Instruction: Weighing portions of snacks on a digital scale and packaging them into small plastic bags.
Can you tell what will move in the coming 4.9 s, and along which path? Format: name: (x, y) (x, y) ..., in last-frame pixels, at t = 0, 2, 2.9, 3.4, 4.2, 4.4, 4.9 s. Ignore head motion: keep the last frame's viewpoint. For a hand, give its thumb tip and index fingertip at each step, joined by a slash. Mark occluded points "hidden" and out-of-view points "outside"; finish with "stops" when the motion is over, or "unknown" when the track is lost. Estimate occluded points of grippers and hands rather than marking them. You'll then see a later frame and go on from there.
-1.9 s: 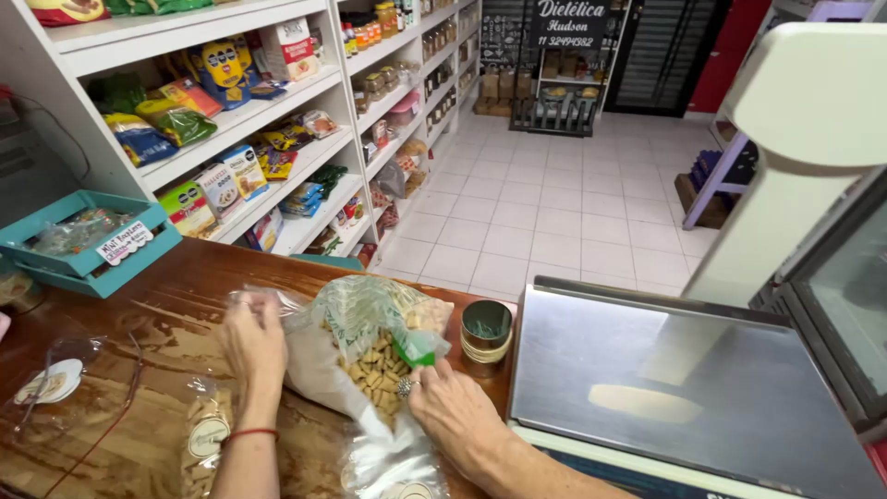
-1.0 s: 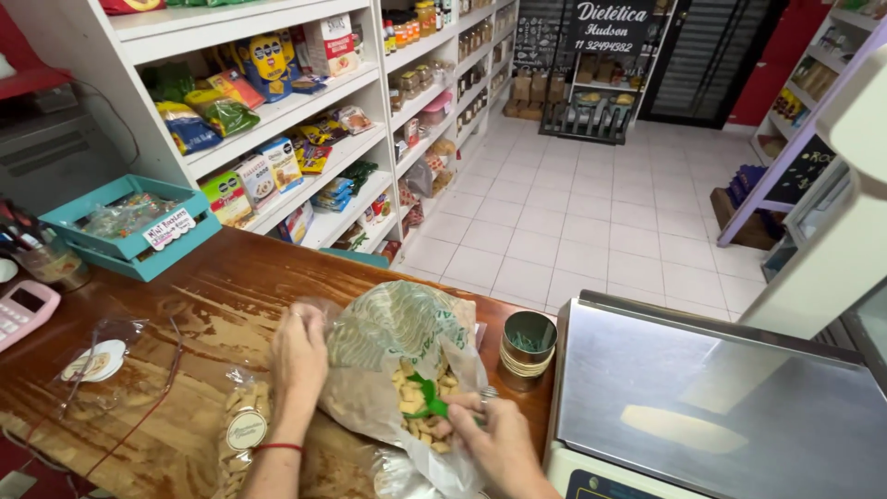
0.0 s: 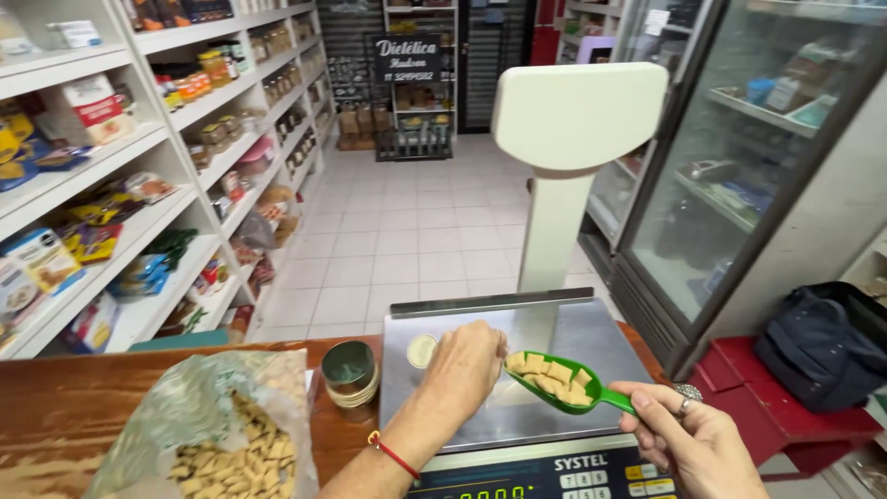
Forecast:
green plastic scoop: (561, 384) (682, 366) (267, 477) (263, 477) (466, 481) (650, 470) (625, 431)
small clear bag with round label: (441, 355) (501, 368) (501, 368) (501, 368) (501, 368) (501, 368) (488, 374)
large plastic bag of snacks: (215, 437) (215, 437) (172, 460) (203, 457) (198, 460) (198, 451) (198, 451)
left hand: (491, 351)/(497, 355) (506, 432)/(509, 395) (198, 439)/(214, 420) outside (116, 419)/(77, 434) (383, 409)/(366, 387) (577, 433)/(577, 419)
right hand: (643, 394)/(613, 390) (751, 410)/(718, 383) (287, 488)/(285, 479) (293, 466)/(279, 466) (604, 481)/(585, 472) (749, 498)/(715, 486) (696, 446)/(670, 439)

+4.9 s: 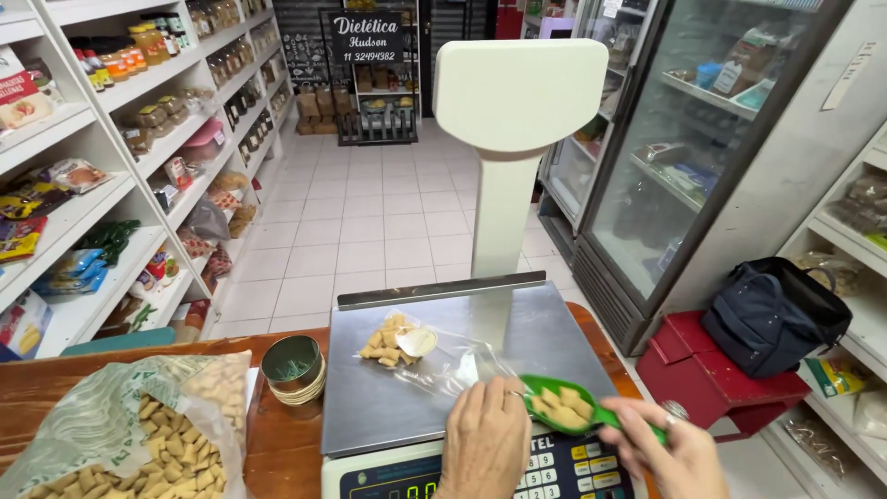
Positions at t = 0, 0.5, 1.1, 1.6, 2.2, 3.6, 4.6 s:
green plastic scoop: (565, 406) (464, 364) (506, 373) (468, 326) (434, 339) (510, 346) (508, 359)
small clear bag with round label: (435, 355) (387, 342) (360, 322) (355, 348) (350, 339) (384, 311) (384, 311)
left hand: (517, 410)/(517, 396) (414, 352)/(422, 350) (389, 357)/(394, 333) (388, 428)/(376, 427) (395, 392)/(387, 366) (466, 351)/(463, 350) (411, 399)/(422, 338)
right hand: (629, 418)/(607, 412) (510, 363)/(497, 363) (563, 381)/(546, 380) (511, 339)/(498, 333) (477, 353)/(466, 345) (560, 361)/(545, 357) (567, 367)/(548, 367)

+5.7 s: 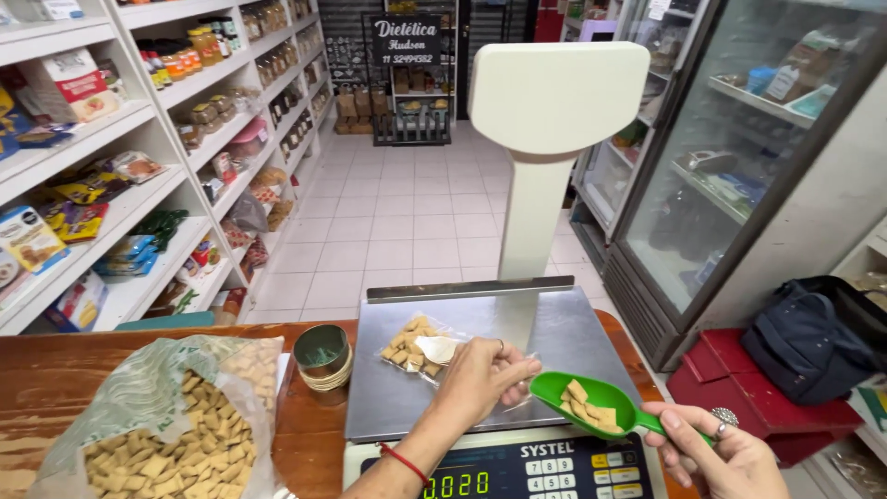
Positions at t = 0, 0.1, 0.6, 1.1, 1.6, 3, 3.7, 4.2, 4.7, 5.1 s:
green plastic scoop: (590, 405) (603, 409) (613, 408) (586, 367) (469, 243) (248, 446) (250, 466) (281, 480) (475, 425) (706, 453)
small clear bag with round label: (443, 356) (449, 355) (465, 356) (467, 352) (460, 287) (489, 362) stops
large plastic bag of snacks: (164, 423) (164, 423) (164, 423) (164, 423) (164, 423) (147, 442) (162, 461) (183, 429) stops
left hand: (535, 367)/(525, 378) (536, 377)/(533, 379) (534, 384)/(549, 374) (554, 358)/(553, 345) (475, 173)/(466, 171) (123, 476)/(66, 449) outside (137, 429)/(137, 421) (302, 423)/(303, 393) (595, 454)/(584, 410)
right hand: (675, 420)/(651, 413) (691, 428)/(669, 421) (700, 421)/(677, 415) (618, 360)/(610, 356) (491, 225)/(507, 226) (276, 483)/(277, 473) (289, 464)/(281, 466) (342, 464)/(325, 467) (563, 447)/(540, 433) outside/(786, 483)

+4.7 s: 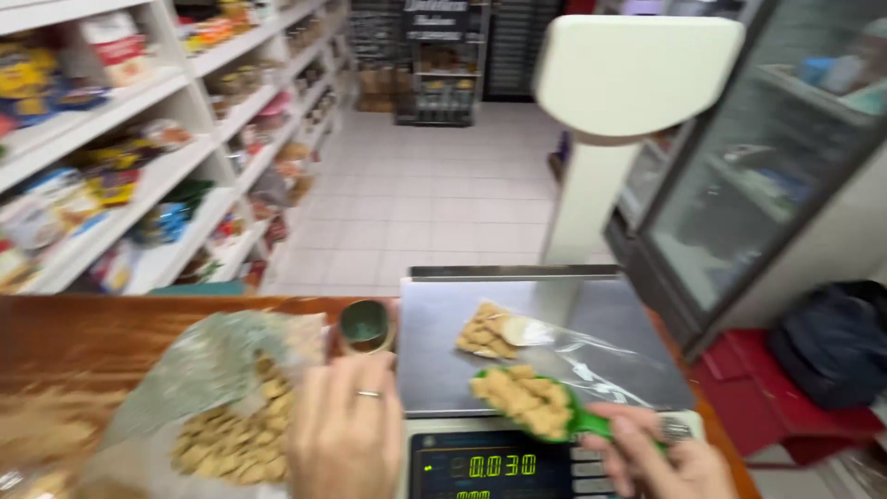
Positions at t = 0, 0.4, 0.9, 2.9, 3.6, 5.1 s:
green plastic scoop: (534, 403) (769, 450) (664, 397) (264, 435) (279, 447) (663, 408)
small clear bag with round label: (547, 347) (547, 347) (557, 345) (518, 347) (518, 347) (540, 329)
large plastic bag of snacks: (222, 405) (222, 405) (222, 405) (222, 405) (221, 418) (257, 368)
left hand: (391, 384)/(394, 355) (666, 440)/(657, 396) (651, 412)/(642, 382) (213, 483)/(205, 449) (214, 455)/(182, 397) (615, 407)/(632, 395)
right hand: (627, 432)/(601, 416) outside/(856, 486) (748, 422)/(716, 411) (281, 477)/(277, 467) (317, 436)/(303, 434) (755, 426)/(720, 419)

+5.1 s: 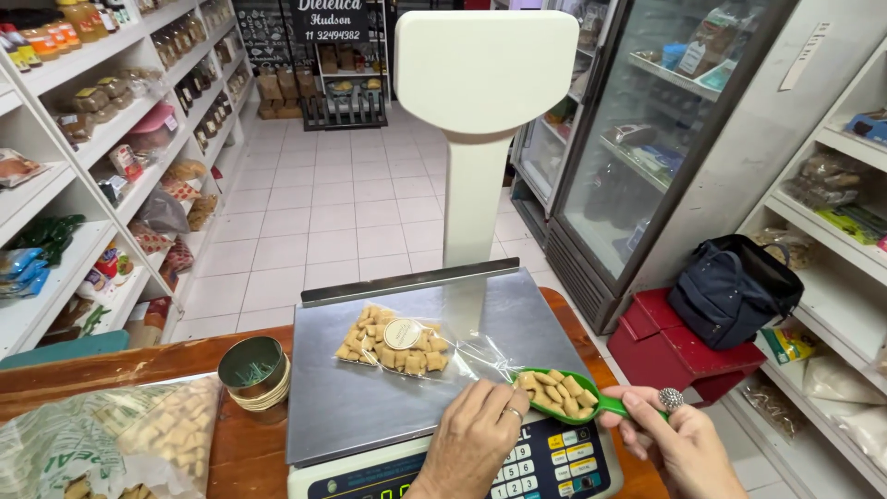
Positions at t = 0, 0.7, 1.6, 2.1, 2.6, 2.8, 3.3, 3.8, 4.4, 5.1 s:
green plastic scoop: (561, 396) (535, 384) (509, 338) (324, 493) outside outside outside outside (581, 404) (583, 404)
small clear bag with round label: (423, 349) (417, 344) (402, 348) (422, 363) (422, 363) (422, 363) (422, 363) (422, 363) (429, 357) (436, 348)
large plastic bag of snacks: (111, 450) (111, 450) (111, 450) (111, 450) (111, 450) outside outside (84, 465) stops
left hand: (510, 411)/(523, 395) (481, 392)/(488, 387) (464, 365)/(474, 363) unknown
right hand: (637, 398)/(611, 397) (606, 383)/(578, 383) (559, 374)/(532, 341) (419, 480)/(401, 478) outside outside outside outside (662, 416)/(635, 415) (664, 412)/(636, 408)

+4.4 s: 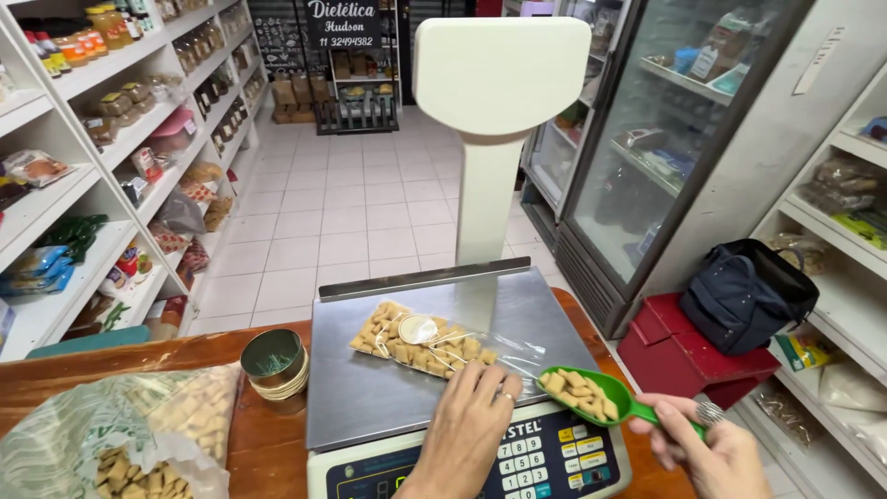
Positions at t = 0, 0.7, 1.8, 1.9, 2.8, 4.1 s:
green plastic scoop: (588, 395) (590, 397) (548, 374) (541, 373) (554, 378) (546, 396)
left hand: (494, 407)/(514, 386) (507, 386)/(509, 386) (504, 383)/(506, 379) (501, 383)/(504, 379) (513, 406)/(502, 397) (527, 340)/(514, 348)
right hand: (667, 407)/(641, 407) (670, 404)/(642, 401) (613, 362)/(587, 366) (605, 356)/(579, 364) (636, 383)/(604, 377) (622, 396)/(595, 396)

